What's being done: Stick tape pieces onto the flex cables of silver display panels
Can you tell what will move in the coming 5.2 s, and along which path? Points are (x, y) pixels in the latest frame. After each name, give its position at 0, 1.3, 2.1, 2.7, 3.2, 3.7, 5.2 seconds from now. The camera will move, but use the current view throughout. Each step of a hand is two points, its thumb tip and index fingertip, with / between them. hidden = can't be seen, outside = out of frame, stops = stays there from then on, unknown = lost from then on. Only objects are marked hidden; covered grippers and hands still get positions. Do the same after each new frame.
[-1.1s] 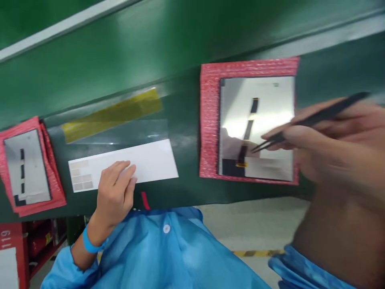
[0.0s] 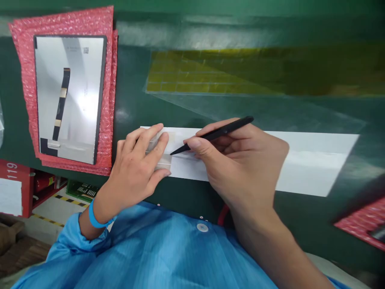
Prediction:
black tweezers: (212, 135) (205, 132) hidden outside outside outside hidden
gray tape piece: (164, 159) (165, 159) (370, 194) outside outside outside outside
left hand: (168, 166)/(168, 137) (170, 169)/(169, 136) (157, 156)/(165, 131) outside outside outside outside
right hand: (185, 138)/(195, 137) (179, 140)/(188, 138) outside outside outside outside unknown

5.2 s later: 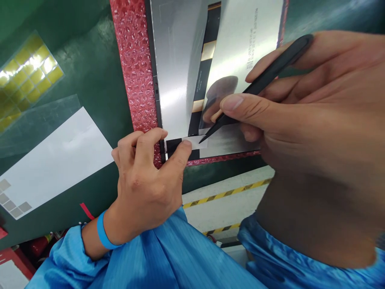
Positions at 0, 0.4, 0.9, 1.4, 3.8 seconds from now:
black tweezers: hidden (256, 86) (271, 83) (294, 75) (120, 94)
silver display panel with red bubble wrap: (214, 56) (214, 56) (214, 56) (214, 56) outside
left hand: (172, 157)/(186, 144) (170, 157)/(187, 140) (176, 159)/(183, 138) (184, 166)/(186, 138) outside

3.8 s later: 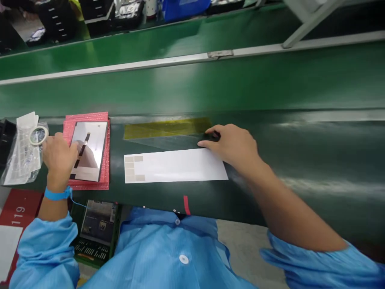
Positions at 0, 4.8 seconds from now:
left hand: (77, 143)/(70, 139) (227, 210)/(244, 202)
right hand: (202, 142)/(206, 135) outside

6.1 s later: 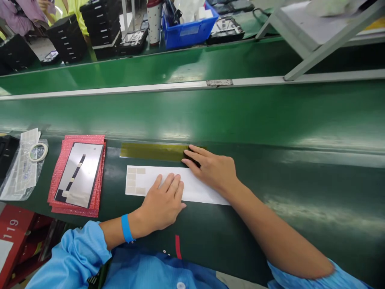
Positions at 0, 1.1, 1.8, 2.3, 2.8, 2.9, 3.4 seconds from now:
left hand: (185, 205)/(182, 183) (196, 156)/(198, 150) stops
right hand: (185, 158)/(184, 152) (226, 137)/(231, 137) (225, 142)/(231, 143) (226, 143)/(232, 142) (223, 143)/(230, 143) (223, 143)/(229, 143) (220, 143)/(225, 143)

